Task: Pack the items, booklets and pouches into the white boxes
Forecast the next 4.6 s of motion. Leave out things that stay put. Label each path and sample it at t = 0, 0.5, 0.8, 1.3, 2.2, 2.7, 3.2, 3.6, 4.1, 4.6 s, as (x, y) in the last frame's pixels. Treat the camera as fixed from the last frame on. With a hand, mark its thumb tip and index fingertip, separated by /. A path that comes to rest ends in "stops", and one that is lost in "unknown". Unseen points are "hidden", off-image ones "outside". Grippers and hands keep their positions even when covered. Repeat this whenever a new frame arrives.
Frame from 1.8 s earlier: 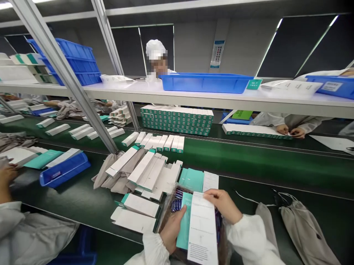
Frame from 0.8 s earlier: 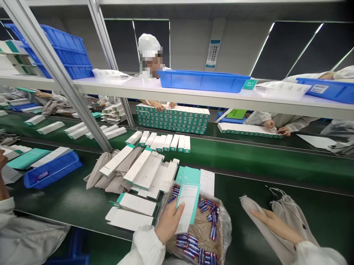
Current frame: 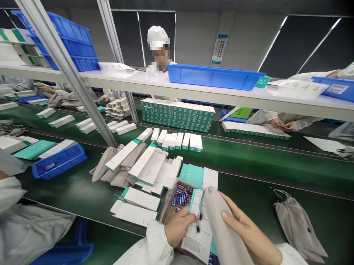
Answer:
teal booklet: (194, 202) (220, 221) (209, 213) (209, 233) (212, 203) (215, 185) (201, 194) hidden hidden hidden
white instruction leaflet: (199, 230) (189, 231) hidden hidden hidden hidden hidden hidden hidden hidden
grey drawstring pouch: (224, 232) (206, 230) (203, 215) (203, 221) (224, 197) (239, 178) (214, 198) (210, 208) hidden hidden
white box with teal ends: (142, 160) (142, 160) (142, 160) (142, 160) (133, 155) (182, 207) (189, 214) (191, 233) (184, 229) (192, 236)
left hand: (198, 221)/(205, 214) (200, 216)/(206, 211) (203, 221)/(196, 197) (205, 229)/(202, 204) (152, 159)/(147, 153) (178, 225)/(183, 199) (188, 232)/(190, 207) (199, 240)/(196, 209) (187, 203)/(185, 196) (201, 218)/(192, 199)
right hand: (223, 210)/(214, 192) (208, 220)/(205, 204) (204, 220)/(204, 208) (202, 220)/(198, 212) unknown

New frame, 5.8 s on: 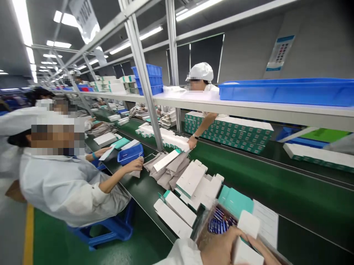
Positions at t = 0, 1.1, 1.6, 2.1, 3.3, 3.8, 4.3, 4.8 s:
white box with teal ends: (247, 249) hidden hidden (246, 241) outside (342, 264) stops

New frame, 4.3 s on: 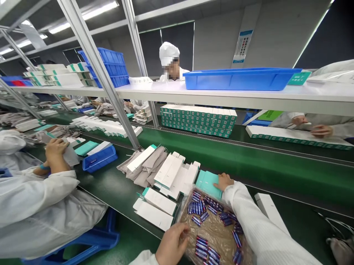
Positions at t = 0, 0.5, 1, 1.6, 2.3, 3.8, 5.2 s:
teal booklet: (212, 184) (215, 185) (215, 190) (203, 195) (203, 223) (193, 228) (212, 219)
white instruction leaflet: hidden hidden hidden (231, 191) (231, 192) (205, 238) (201, 220)
left hand: (183, 240)/(189, 233) (185, 227)/(190, 223) (211, 204)/(215, 188) (199, 199)/(204, 198) (199, 237)/(206, 229) (205, 222)/(208, 221) (199, 229)/(206, 219)
right hand: (214, 183)/(217, 176) (222, 177)/(221, 178) (216, 183)/(214, 179) (233, 180)/(233, 177) (235, 184)/(234, 185) (256, 220)/(251, 215) unknown

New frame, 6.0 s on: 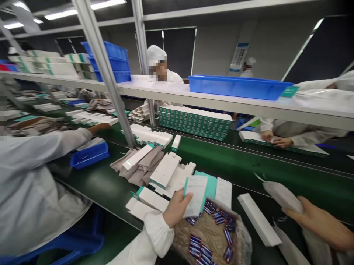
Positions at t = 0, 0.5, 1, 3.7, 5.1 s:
teal booklet: (204, 195) (224, 197) (212, 218) (236, 204) hidden
white instruction leaflet: (195, 195) (237, 202) (217, 240) hidden hidden
grey drawstring pouch: hidden (268, 256) (232, 235) (258, 201) hidden
white box with teal ends: hidden hidden hidden (206, 211) (202, 236)
left hand: (195, 192)/(198, 187) (231, 208)/(237, 209) (228, 222)/(231, 214) (207, 216)/(212, 198) (208, 211)/(206, 206)

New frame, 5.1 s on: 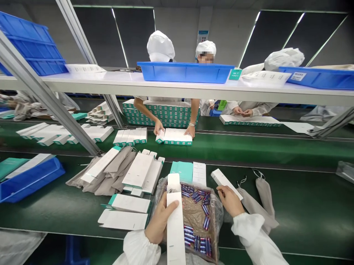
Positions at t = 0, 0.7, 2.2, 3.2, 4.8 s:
white box with teal ends: (175, 225) (180, 227) (179, 229) (183, 219) (210, 227)
left hand: (179, 200)/(179, 195) (187, 207)/(184, 196) (183, 214)/(176, 191) (192, 214)/(186, 195) (195, 237)/(195, 222)
right hand: (219, 192)/(215, 192) (205, 205)/(200, 203) (181, 200)/(182, 204) (183, 196)/(183, 195) unknown

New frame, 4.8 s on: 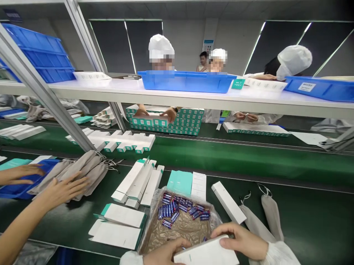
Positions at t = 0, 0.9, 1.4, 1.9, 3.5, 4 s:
white box with teal ends: (228, 202) (223, 196) (222, 186) (219, 172) hidden hidden
white box with teal ends: (207, 254) (225, 216) (217, 192) (220, 176) hidden hidden
left hand: outside/(191, 245) (181, 253)/(178, 246) unknown

